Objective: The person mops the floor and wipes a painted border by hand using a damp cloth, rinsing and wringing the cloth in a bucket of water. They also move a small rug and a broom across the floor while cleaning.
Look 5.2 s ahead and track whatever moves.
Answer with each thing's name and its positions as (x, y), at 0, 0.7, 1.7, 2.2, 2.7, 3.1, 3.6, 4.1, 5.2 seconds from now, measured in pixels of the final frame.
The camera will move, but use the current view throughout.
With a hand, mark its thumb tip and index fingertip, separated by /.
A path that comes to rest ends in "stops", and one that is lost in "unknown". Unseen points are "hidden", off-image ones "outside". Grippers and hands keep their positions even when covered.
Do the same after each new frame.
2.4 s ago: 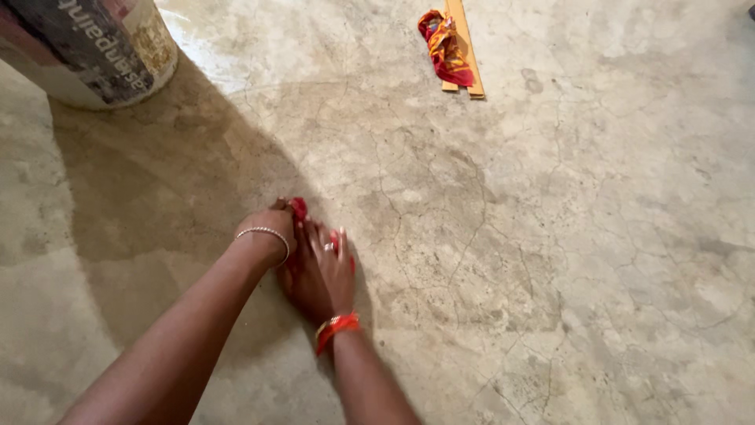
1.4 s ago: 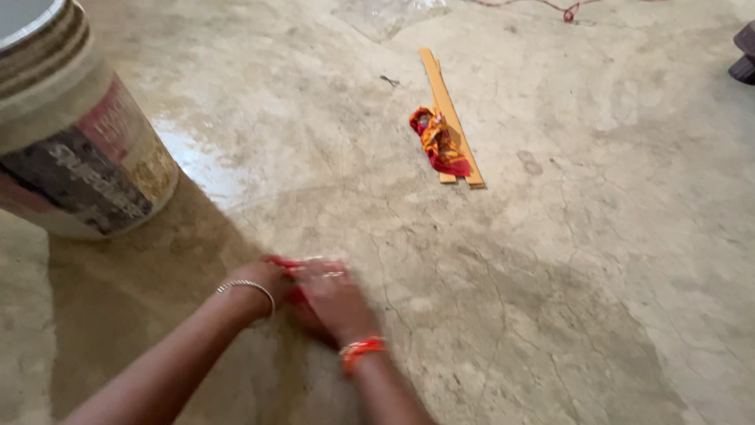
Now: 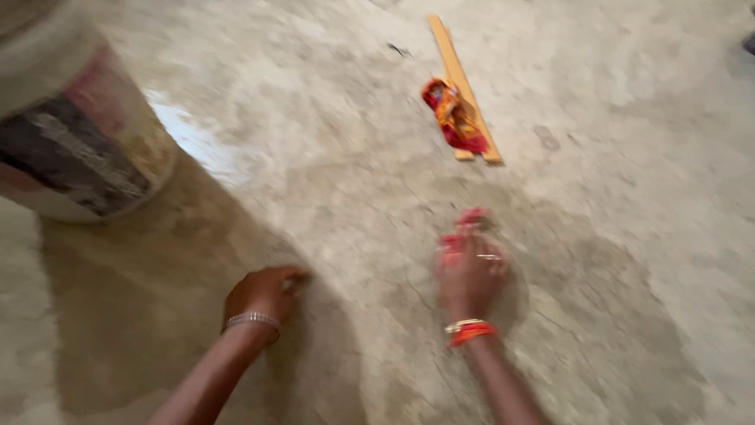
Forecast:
red cleaning cloth: (465, 246) (362, 181) (101, 372) (226, 292) (59, 289) (161, 369) (135, 305) outside (59, 351)
left hand: (285, 294)/(295, 274) (128, 352)/(113, 291) (109, 393)/(101, 359) (238, 309)/(227, 284) (92, 284)/(93, 273) (179, 388)/(174, 366) (156, 320)/(132, 312) outside (81, 371)/(66, 340)
right hand: (446, 251)/(463, 232) (340, 187)/(349, 173) (236, 257)/(242, 232) (247, 255)/(252, 226) (253, 258)/(249, 223) (231, 262)/(241, 240) (142, 280)/(168, 243) (51, 325)/(70, 278) (28, 319)/(47, 279)

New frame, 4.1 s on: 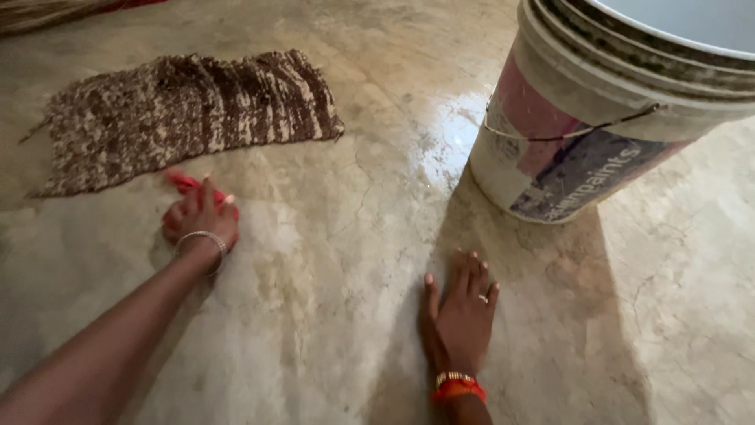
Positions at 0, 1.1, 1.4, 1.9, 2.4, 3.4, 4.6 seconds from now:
red cleaning cloth: (198, 203) (410, 297) (220, 198) (404, 266) (171, 290) (266, 230) (359, 188)
left hand: (241, 206)/(225, 188) (413, 328)/(421, 293) (253, 209)/(239, 184) (419, 289)/(429, 263) (190, 251)/(185, 276) (301, 238)/(307, 214) (381, 201)/(385, 184)
right hand: (431, 280)/(462, 253) (452, 280)/(474, 256) (468, 272)/(494, 251) (444, 271)/(472, 244) (330, 383)/(333, 312) (283, 294)/(341, 249) (329, 290)/(386, 237)

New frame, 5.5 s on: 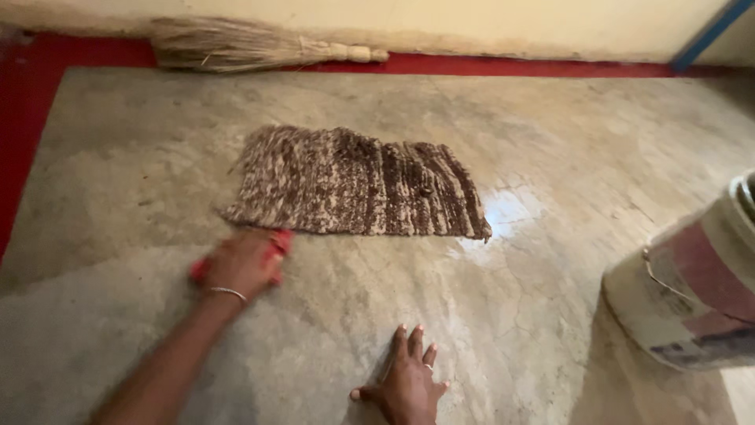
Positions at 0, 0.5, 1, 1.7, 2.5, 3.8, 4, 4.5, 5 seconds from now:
red cleaning cloth: (244, 257) (363, 291) (256, 267) (190, 252) (284, 249) (244, 289) stops
small brown and white woven rug: (357, 185) (357, 185) (357, 185) (357, 185) (359, 187) (359, 187) (357, 180) (371, 178) (396, 186)
left hand: (277, 266)/(277, 257) (387, 297)/(393, 282) (301, 269)/(297, 255) (237, 249)/(226, 233) (331, 252)/(328, 239) (283, 228)/(268, 216) (293, 192)/(284, 191) (309, 118)/(303, 127) (410, 233)/(410, 226)
right hand: (356, 399)/(405, 328) (367, 400)/(402, 322) (368, 403)/(401, 322) (382, 398)/(397, 328) (406, 362)/(400, 327) (408, 363)/(399, 314) (407, 361)/(395, 308) (415, 337)/(394, 310) (413, 341)/(393, 312)

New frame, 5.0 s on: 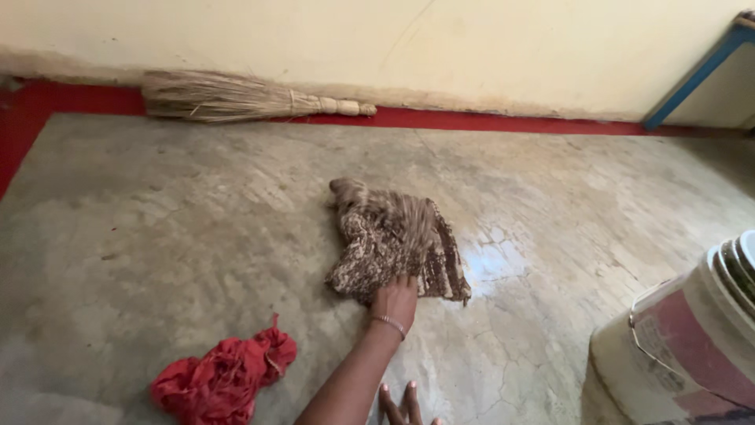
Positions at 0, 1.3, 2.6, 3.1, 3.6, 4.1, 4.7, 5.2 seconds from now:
red cleaning cloth: (224, 378) (224, 378) (337, 360) (285, 308) (214, 357) outside (393, 304) (339, 375)
small brown and white woven rug: (395, 242) (342, 243) (345, 227) stops
left hand: (410, 291)/(410, 282) (192, 259)/(193, 260) (374, 355)/(380, 326) (320, 299)/(328, 277) (256, 346)/(259, 319) outside/(460, 419) (421, 287)/(412, 267) (335, 393)/(336, 354)
right hand: (415, 410)/(393, 375) (411, 414)/(395, 380) outside/(392, 378) outside/(448, 367) outside/(465, 369) outside/(478, 387) outside (742, 313)/outside

